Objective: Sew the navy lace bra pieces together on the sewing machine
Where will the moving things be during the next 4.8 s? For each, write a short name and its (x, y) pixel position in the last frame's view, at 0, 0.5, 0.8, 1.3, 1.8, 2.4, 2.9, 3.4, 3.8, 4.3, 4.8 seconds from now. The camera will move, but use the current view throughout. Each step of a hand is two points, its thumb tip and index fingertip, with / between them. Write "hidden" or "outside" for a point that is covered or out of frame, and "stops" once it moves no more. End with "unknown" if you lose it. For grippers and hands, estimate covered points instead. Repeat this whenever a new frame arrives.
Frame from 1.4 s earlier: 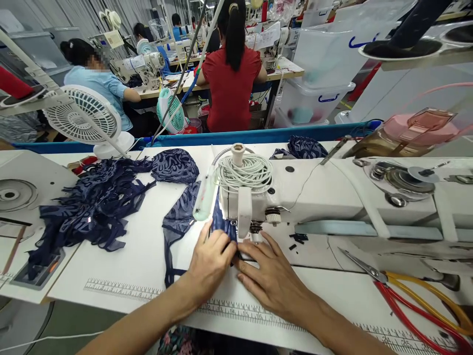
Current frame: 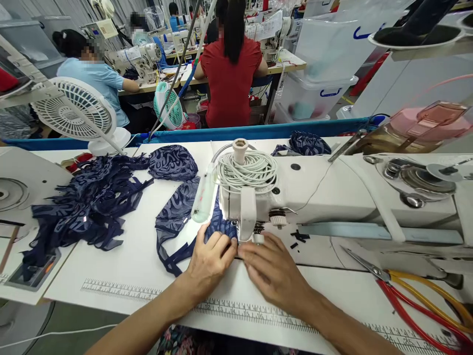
navy lace bra piece: (191, 219) (189, 216) (184, 205) (183, 206) (171, 233) (194, 279) (204, 268) (200, 250) (201, 245) (192, 275) (176, 337)
left hand: (229, 246)/(238, 241) (213, 252)/(234, 243) (215, 235)/(232, 228) (216, 221)/(223, 220) (177, 282)/(190, 272) (180, 228)/(196, 223) (222, 237)/(227, 234) (223, 233)/(225, 223) (221, 226)/(218, 218) (213, 248)/(215, 221) outside/(194, 335)
right hand: (249, 258)/(234, 250) (252, 250)/(233, 238) (253, 244)/(238, 238) (253, 242)/(244, 241) (196, 265)/(161, 264) (215, 293)/(217, 289) (234, 271)/(228, 253) (234, 272)/(224, 251) (234, 277)/(225, 253) (244, 255)/(233, 245) (173, 268)/(164, 263)

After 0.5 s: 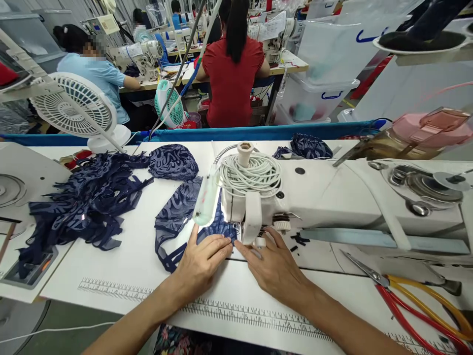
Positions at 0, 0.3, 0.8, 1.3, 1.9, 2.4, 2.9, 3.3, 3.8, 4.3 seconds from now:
navy lace bra piece: (189, 217) (185, 206) (183, 207) (171, 235) (193, 281) (204, 270) (200, 252) (200, 246) (192, 277) (175, 341)
left hand: (213, 254)/(234, 246) (215, 236)/(232, 230) (216, 222)/(223, 221) (176, 285)/(190, 274) (180, 230)/(196, 225) (222, 239)/(227, 236) (223, 235)/(225, 224) (221, 228)/(218, 219) (212, 249)/(215, 222) outside/(193, 338)
right hand: (251, 252)/(233, 240) (253, 246)/(238, 240) (254, 245)/(244, 244) (196, 267)/(161, 266) (214, 296)/(216, 292) (234, 274)/(228, 255) (233, 274)/(224, 253) (234, 280)/(225, 255) (244, 258)/(233, 247) (174, 272)/(164, 266)

